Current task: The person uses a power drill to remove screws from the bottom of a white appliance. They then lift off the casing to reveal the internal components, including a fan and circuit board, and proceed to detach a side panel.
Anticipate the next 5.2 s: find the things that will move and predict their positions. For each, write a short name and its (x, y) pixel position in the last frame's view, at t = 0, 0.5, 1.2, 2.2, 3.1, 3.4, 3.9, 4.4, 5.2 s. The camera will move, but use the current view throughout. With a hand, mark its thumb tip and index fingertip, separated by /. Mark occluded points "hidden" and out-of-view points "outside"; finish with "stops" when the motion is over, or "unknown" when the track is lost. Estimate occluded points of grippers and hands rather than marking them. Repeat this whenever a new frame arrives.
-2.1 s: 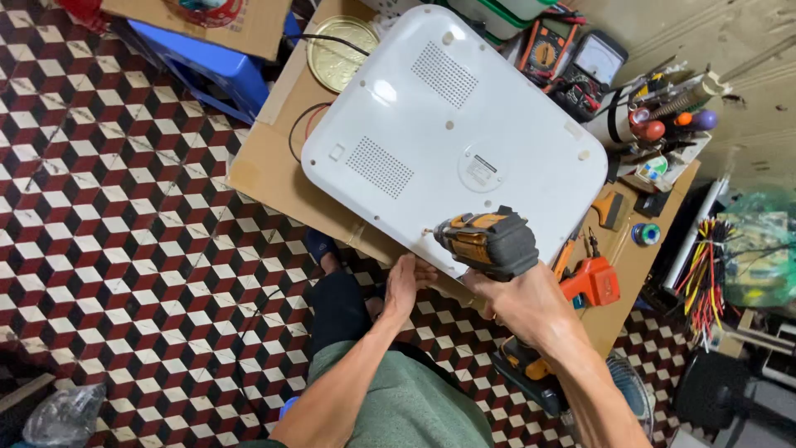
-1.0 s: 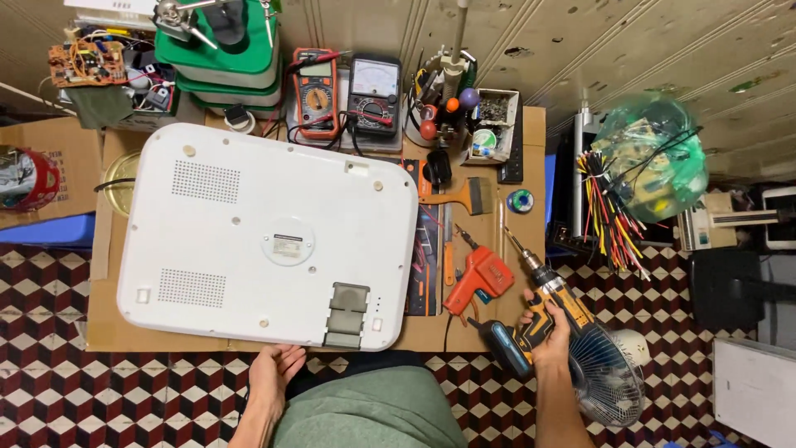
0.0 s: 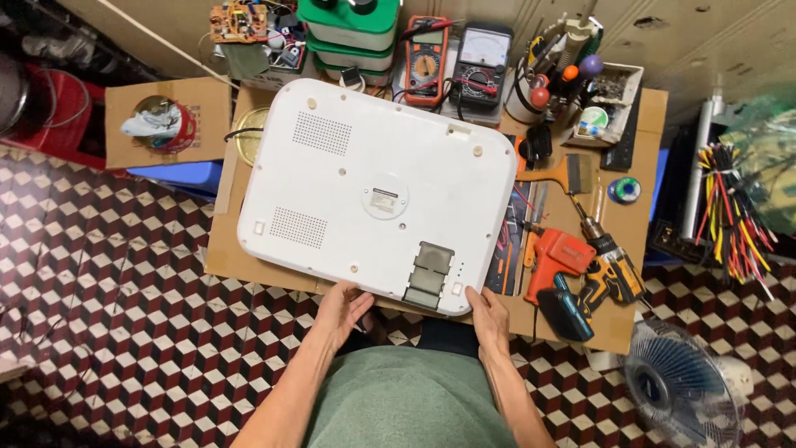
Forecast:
yellow and black cordless drill: (609, 270) (609, 270) (609, 270) (609, 270) (609, 270) (609, 270) (609, 270) (609, 270) (612, 298)
white plastic appliance casing: (377, 197) (374, 191) (392, 195) (381, 184) (376, 192) (380, 190) (382, 197) (382, 195) (379, 222)
left hand: (354, 280)/(358, 278) (396, 296)/(402, 299) (266, 251)/(270, 244) (242, 219)/(251, 223) (254, 192)/(253, 196) (243, 185)/(249, 196) (257, 145)/(246, 145) (280, 123)/(274, 132) (275, 147)/(262, 146)
right hand: (470, 289)/(477, 286) (470, 290)/(478, 298) (497, 276)/(497, 292) (496, 273)/(491, 297) (494, 277)/(490, 296) (497, 280)/(492, 300) (502, 284)/(497, 305) (498, 283)/(492, 303) (589, 314)/(599, 329)

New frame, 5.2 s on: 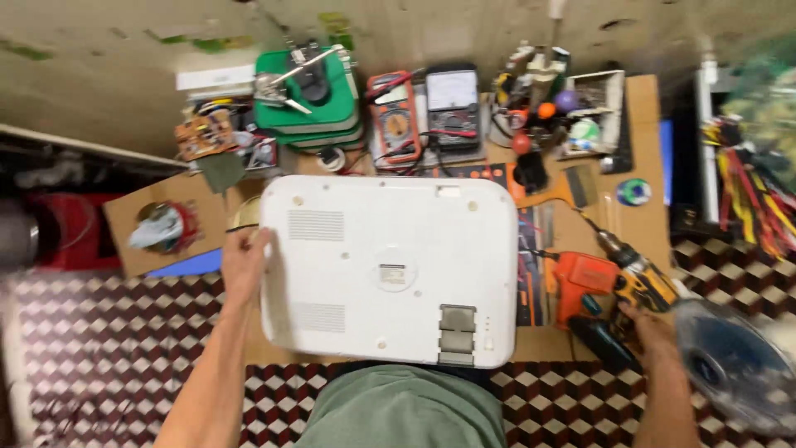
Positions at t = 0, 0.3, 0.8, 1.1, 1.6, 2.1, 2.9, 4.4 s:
yellow and black cordless drill: (642, 286) (643, 289) (641, 439) (390, 379) (366, 336) (363, 303) (345, 303) (352, 300)
left hand: (265, 233)/(251, 232) (271, 239)/(257, 240) (282, 243)/(274, 235) (280, 249)/(275, 233) (280, 252)/(276, 236) (279, 250)/(274, 237) (261, 230)/(275, 239) (270, 217)/(281, 239)
right hand: (621, 304)/(634, 315) (616, 304)/(624, 306) (652, 422)/(660, 404) (376, 377)/(395, 358) (350, 345)/(374, 335) (351, 321)/(366, 314) (353, 328)/(365, 299) (332, 315)/(353, 306)

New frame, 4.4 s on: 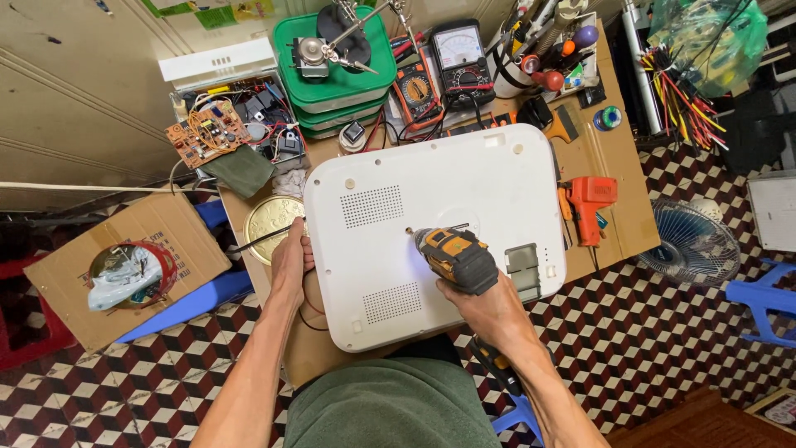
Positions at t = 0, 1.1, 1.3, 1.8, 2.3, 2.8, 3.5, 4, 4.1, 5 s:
yellow and black cordless drill: (460, 264) (478, 277) (521, 298) (753, 263) (675, 188) (666, 213) stops
left hand: (298, 220)/(312, 241) (297, 216)/(311, 237) (299, 218)/(310, 238) (300, 238)/(298, 245) (329, 248)/(293, 247) (315, 244)/(286, 255) (327, 255)/(304, 253) (322, 256)/(299, 266) (323, 257)/(301, 266) (313, 261)/(296, 255)
right hand: (440, 285)/(449, 273) (454, 295)/(459, 287) (486, 311)/(484, 296) (697, 264)/(696, 246) (632, 197)/(619, 190) (569, 204)/(565, 197) (544, 211)/(538, 206) (545, 198)/(541, 221) (544, 199)/(544, 221) (568, 196)/(575, 200)

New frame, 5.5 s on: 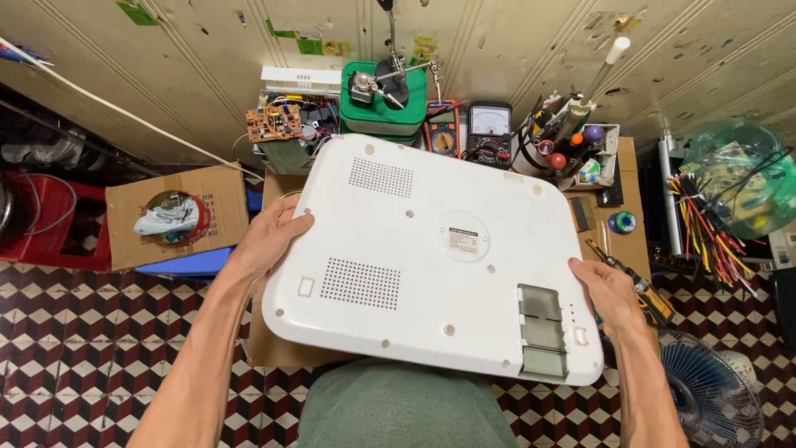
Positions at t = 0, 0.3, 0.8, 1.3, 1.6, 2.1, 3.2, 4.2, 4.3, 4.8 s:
white plastic appliance casing: (435, 255) (439, 246) (470, 221) (494, 177) (491, 160) (495, 142) (396, 210) (399, 208) (398, 208) (420, 189)
left hand: (311, 221)/(305, 204) (313, 202)/(318, 181) (283, 131)/(322, 136) (236, 94)/(293, 74) (256, 88)/(301, 110) (268, 98)/(286, 136) (263, 299)/(301, 294) (280, 299)/(318, 296) (278, 298)/(310, 295) (255, 257)/(282, 250)
right hand: (575, 265)/(573, 272) (578, 264)/(572, 269) (649, 233)/(619, 229) (701, 207)/(658, 222) (676, 211)/(655, 210) (688, 173)/(638, 191) (484, 95)/(478, 113) (489, 94)/(484, 115) (495, 96)/(495, 116) (569, 120)/(555, 133)

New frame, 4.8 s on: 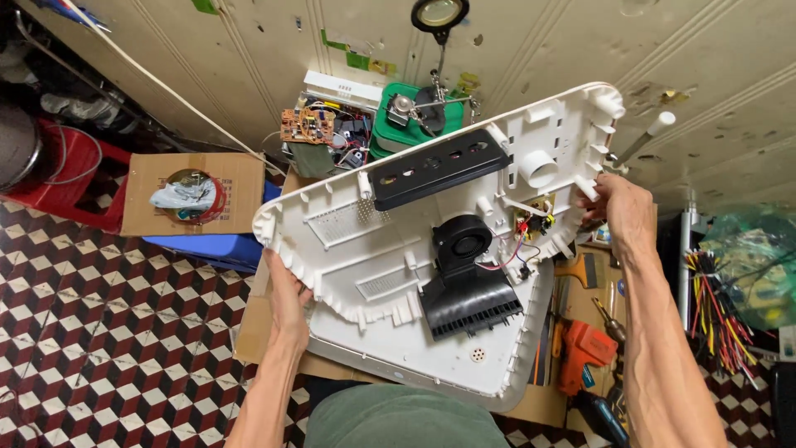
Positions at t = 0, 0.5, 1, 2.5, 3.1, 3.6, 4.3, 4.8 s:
white plastic appliance casing: (442, 218) (495, 242) (485, 240) (471, 243) (477, 235) (465, 239) (464, 243) (462, 259)
left hand: (268, 255)/(294, 251) (298, 218)/(297, 193) (291, 208)/(323, 192) (322, 212)/(340, 192) (314, 214)/(343, 195) (313, 219)/(342, 203) (330, 232)/(341, 210) (335, 229)/(345, 215)
right hand: (603, 178)/(587, 187) (648, 273)/(629, 270) (645, 281)/(624, 264) (358, 284)/(362, 278) (344, 269)/(348, 259) (340, 254)/(346, 237) (382, 348)/(380, 340) (409, 370)/(406, 362)

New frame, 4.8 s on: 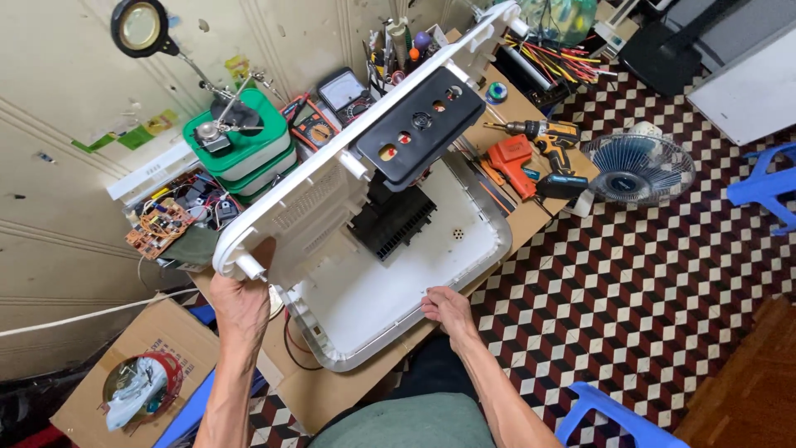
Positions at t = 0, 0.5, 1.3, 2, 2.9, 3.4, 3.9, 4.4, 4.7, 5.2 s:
white plastic appliance casing: (367, 174) (337, 177) (348, 187) (349, 180) (334, 210) (330, 213) (314, 209) (305, 210) (297, 214) (298, 212)
left hand: (267, 252)/(263, 237) (262, 279)/(253, 275) (294, 294)/(268, 295) (289, 295)/(286, 292) (285, 318)/(278, 316) (273, 323)/(253, 314) (259, 315)/(261, 304) (254, 313)/(258, 300) stops
right hand: (431, 293)/(425, 292) (503, 233)/(506, 231) (448, 205)/(446, 199) (392, 286)/(385, 282) (381, 326)/(377, 323) (383, 322)/(381, 323) (386, 322)/(385, 320) (392, 321)/(380, 314) (396, 318)/(375, 309) (346, 353)/(335, 355)

